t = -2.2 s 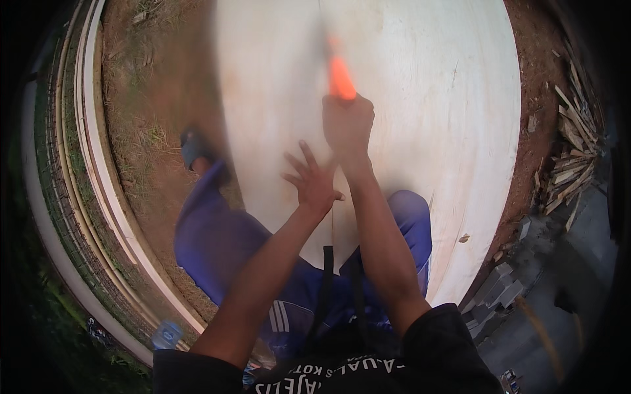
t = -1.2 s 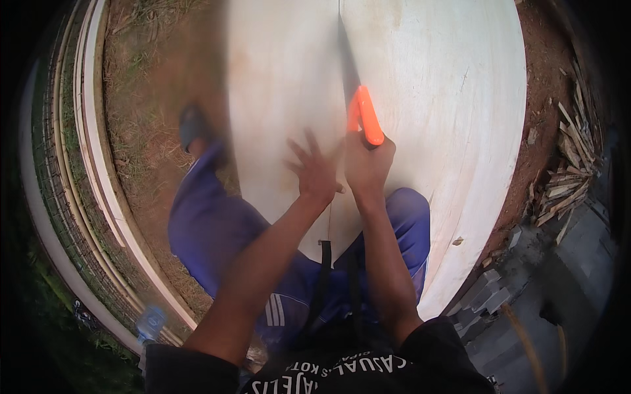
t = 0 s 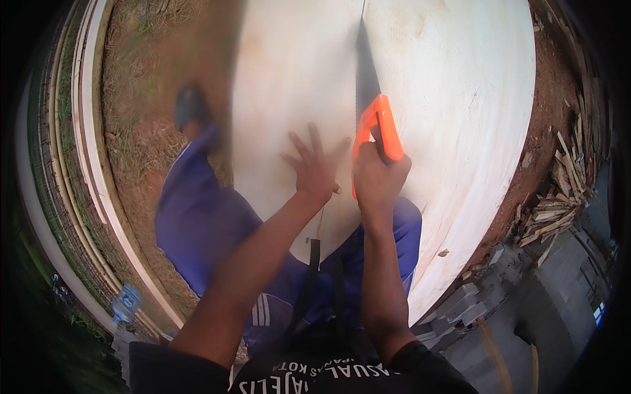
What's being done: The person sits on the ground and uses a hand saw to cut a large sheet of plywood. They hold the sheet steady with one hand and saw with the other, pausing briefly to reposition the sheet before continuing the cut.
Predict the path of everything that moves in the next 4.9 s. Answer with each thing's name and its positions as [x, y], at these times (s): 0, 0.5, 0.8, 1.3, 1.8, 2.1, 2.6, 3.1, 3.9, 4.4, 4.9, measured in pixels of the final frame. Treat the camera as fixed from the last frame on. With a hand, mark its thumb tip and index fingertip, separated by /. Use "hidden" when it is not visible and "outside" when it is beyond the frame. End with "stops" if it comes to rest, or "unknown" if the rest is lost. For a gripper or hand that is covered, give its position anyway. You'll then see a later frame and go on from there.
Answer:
hand saw with orange handle: [373, 104] [369, 95] [373, 129] [369, 152] [370, 162] [382, 48] [378, 48] [372, 64] [377, 64] [384, 55] [384, 54]
right hand: [366, 138]/[366, 140] [365, 134]/[364, 141] [365, 169]/[369, 154] [360, 180]/[361, 165] [356, 188]/[352, 183] [365, 89]/[368, 104] [367, 86]/[369, 99] [358, 105]/[358, 116] [366, 98]/[367, 108] [370, 95]/[370, 106] [364, 95]/[366, 109]

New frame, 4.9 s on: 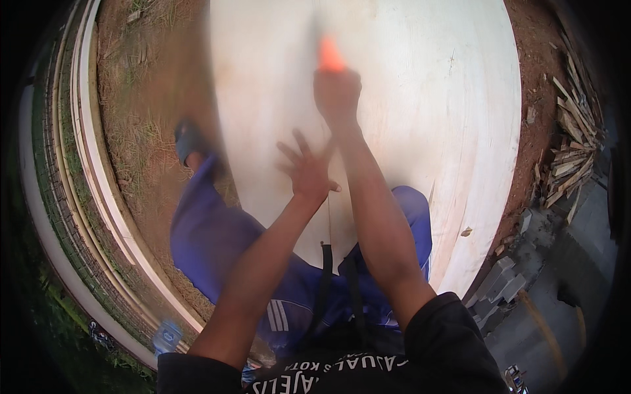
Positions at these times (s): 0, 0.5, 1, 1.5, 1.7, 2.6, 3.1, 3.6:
hand saw with orange handle: [326, 45] [324, 40] [324, 42] [325, 47] [342, 168] [336, 146] [341, 159] [340, 167]
right hand: [322, 90]/[327, 103] [320, 79]/[326, 91] [318, 86]/[325, 99] [319, 85]/[326, 98] [341, 197]/[338, 194] [337, 188]/[335, 183] [336, 193]/[336, 178] [338, 204]/[336, 184]

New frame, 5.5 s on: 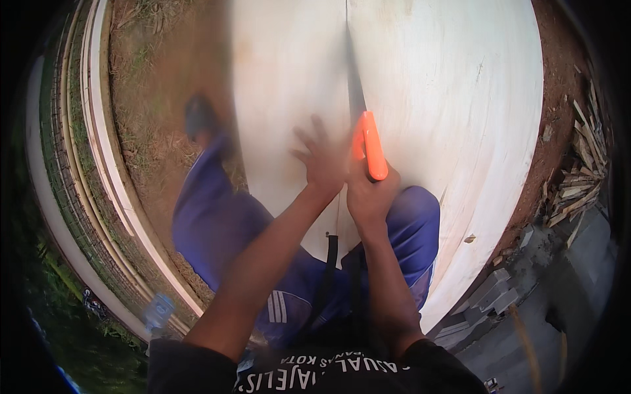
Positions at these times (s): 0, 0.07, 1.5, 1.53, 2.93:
hand saw with orange handle: [363, 114] [360, 84] [363, 56] [365, 55] [358, 44]
left hand: [346, 165]/[345, 131] [348, 162]/[348, 128] [350, 178]/[355, 126] [349, 176]/[352, 128] [345, 151]/[344, 119]
right hand: [354, 189]/[353, 174] [355, 127]/[353, 124] [363, 100]/[364, 107] [360, 106]/[362, 113] [347, 84]/[350, 95]

